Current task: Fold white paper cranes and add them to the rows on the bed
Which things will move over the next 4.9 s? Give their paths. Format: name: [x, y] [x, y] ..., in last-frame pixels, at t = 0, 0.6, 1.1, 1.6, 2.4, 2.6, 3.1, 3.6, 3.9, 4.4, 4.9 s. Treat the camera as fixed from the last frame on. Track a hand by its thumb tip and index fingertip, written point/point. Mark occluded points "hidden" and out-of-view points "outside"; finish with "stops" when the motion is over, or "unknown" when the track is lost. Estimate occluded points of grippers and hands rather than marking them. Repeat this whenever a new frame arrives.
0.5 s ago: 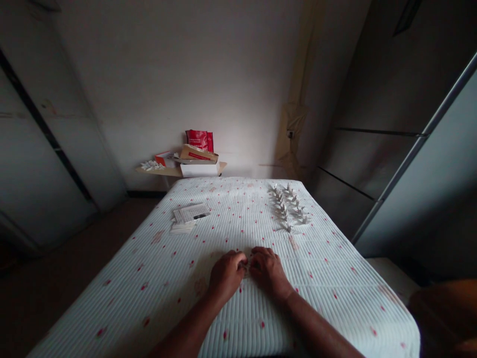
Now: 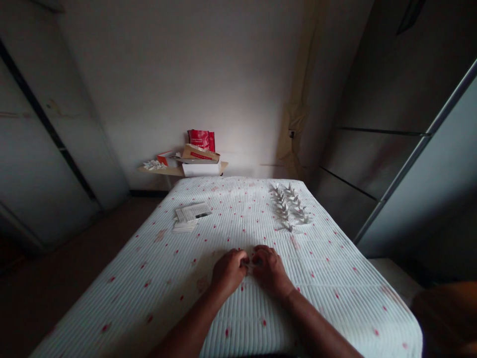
white origami paper: [250, 266] [252, 265] [249, 266] [249, 262] [249, 254] [249, 261] stops
left hand: [242, 267]/[247, 265] [242, 268]/[247, 264] [240, 268]/[246, 260] [244, 266]/[245, 260] [242, 254]/[246, 258] [241, 258]/[245, 264] [238, 271]/[242, 276] [238, 274]/[241, 280] [237, 276]/[242, 281] [235, 278]/[246, 275] [236, 278]/[246, 274]
right hand: [259, 267]/[253, 263] [261, 267]/[254, 260] [260, 275]/[251, 265] [259, 271]/[252, 262] [257, 255]/[253, 257] [254, 259]/[254, 264] [254, 271]/[251, 272] [255, 265]/[252, 269] [256, 264]/[253, 267] [254, 264]/[253, 267] [259, 263]/[255, 265]

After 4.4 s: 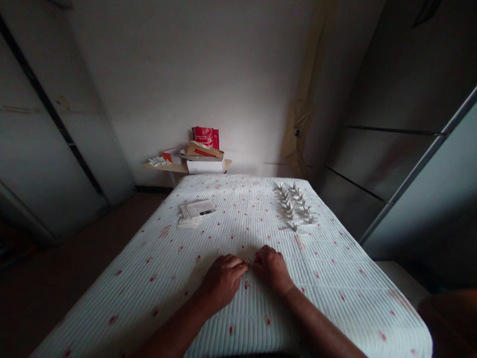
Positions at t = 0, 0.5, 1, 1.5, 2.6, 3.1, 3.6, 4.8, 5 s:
left hand: [239, 276]/[250, 274] [239, 276]/[249, 273] [241, 276]/[249, 274] [246, 273]/[249, 275] [241, 275]/[249, 271] [242, 267]/[244, 277] [240, 268]/[248, 270] [241, 275]/[248, 277] [241, 276]/[247, 278]
right hand: [258, 263]/[256, 265] [263, 262]/[259, 263] [258, 261]/[258, 259] [269, 258]/[257, 251] [256, 268]/[252, 269] [256, 261]/[251, 264] stops

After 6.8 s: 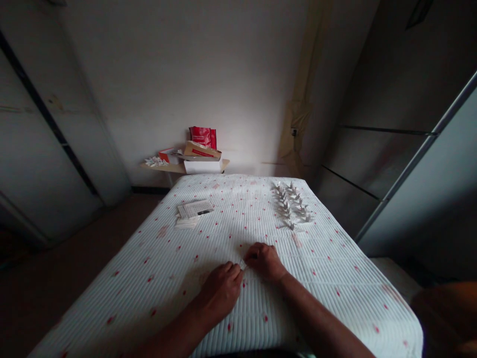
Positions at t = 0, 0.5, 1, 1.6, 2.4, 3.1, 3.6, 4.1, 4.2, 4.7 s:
white origami paper: [243, 264] [243, 265] [244, 264] [244, 263] [247, 258] [248, 257] [250, 253] [250, 255] [250, 255] [245, 260]
left hand: [235, 282]/[240, 285] [232, 284]/[241, 281] [241, 287]/[246, 280] [238, 289]/[245, 281] [239, 279]/[243, 278] [243, 267]/[248, 266] [246, 265]/[248, 261] [242, 254]/[247, 259] [241, 254]/[247, 259] [238, 263]/[242, 268]
right hand: [250, 259]/[245, 260] [250, 259]/[245, 260] [251, 261]/[245, 261] [249, 261]/[248, 254] [258, 252]/[249, 251] [252, 257]/[248, 253] [254, 253]/[253, 250] [256, 259]/[252, 255] [256, 258]/[251, 255] [249, 265]/[248, 265]

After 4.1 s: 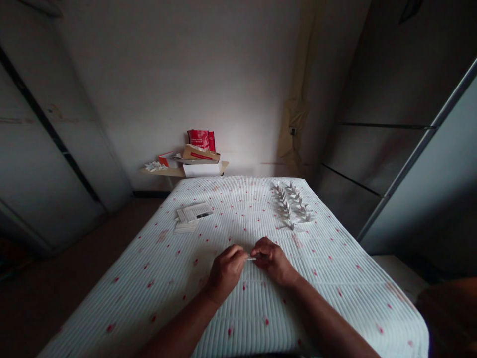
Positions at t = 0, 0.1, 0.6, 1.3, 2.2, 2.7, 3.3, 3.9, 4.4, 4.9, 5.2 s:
left hand: [242, 256]/[248, 261] [241, 256]/[248, 261] [239, 266]/[243, 271] [240, 265]/[241, 273] [239, 263]/[241, 266] [237, 264]/[241, 265] [236, 262]/[240, 263] [236, 263]/[240, 262] [234, 263]/[240, 263] [232, 265]/[237, 261] [235, 258]/[245, 250]
right hand: [257, 261]/[252, 257] [257, 260]/[251, 257] [250, 267]/[249, 267] [250, 263]/[248, 270] [251, 258]/[250, 262] [251, 256]/[251, 259] [254, 258]/[251, 257] [253, 258]/[249, 260] [255, 258]/[250, 260] [260, 260]/[253, 257] [261, 261]/[252, 256]

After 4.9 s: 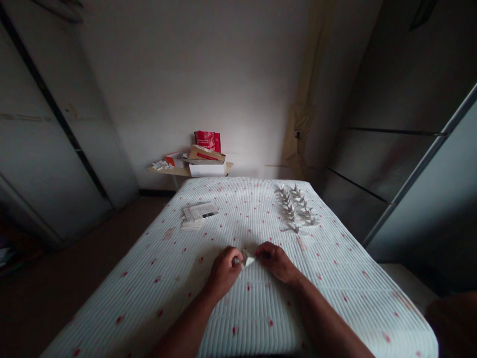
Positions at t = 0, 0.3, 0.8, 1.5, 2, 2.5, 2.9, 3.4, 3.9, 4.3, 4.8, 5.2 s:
white origami paper: [247, 259] [248, 259] [252, 261] [249, 258] [250, 242] [248, 246] [251, 247] [250, 247] [251, 247] [249, 247] [247, 248] [245, 250]
left hand: [235, 265]/[241, 261] [239, 258]/[249, 250] [245, 262]/[252, 253] [240, 261]/[245, 258] [245, 247]/[246, 243] [247, 248]/[247, 245] [250, 253]/[250, 244] [251, 255]/[252, 239] [251, 257]/[252, 240] [250, 256]/[250, 241] [247, 250]/[247, 244] [246, 251]/[246, 243]
right hand: [264, 261]/[257, 257] [265, 262]/[256, 256] [263, 260]/[257, 259] [253, 262]/[253, 264] [253, 239]/[257, 248] [255, 241]/[254, 247] [255, 241]/[253, 245] [255, 248]/[254, 244] [257, 247]/[256, 235] [257, 248]/[256, 240] [255, 247]/[254, 241] [256, 250]/[248, 244]

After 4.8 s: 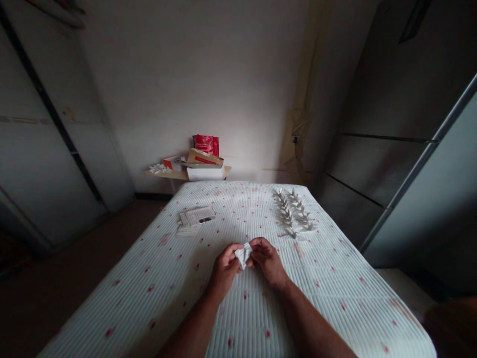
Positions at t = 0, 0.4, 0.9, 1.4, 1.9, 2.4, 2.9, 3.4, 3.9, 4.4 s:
right hand: [252, 254]/[252, 247] [253, 257]/[245, 250] [248, 255]/[250, 256] [248, 258]/[247, 252] [247, 265]/[244, 253] [251, 261]/[247, 252] [251, 256]/[244, 255] [248, 252]/[245, 257] [248, 252]/[245, 253] [245, 257]/[246, 256]

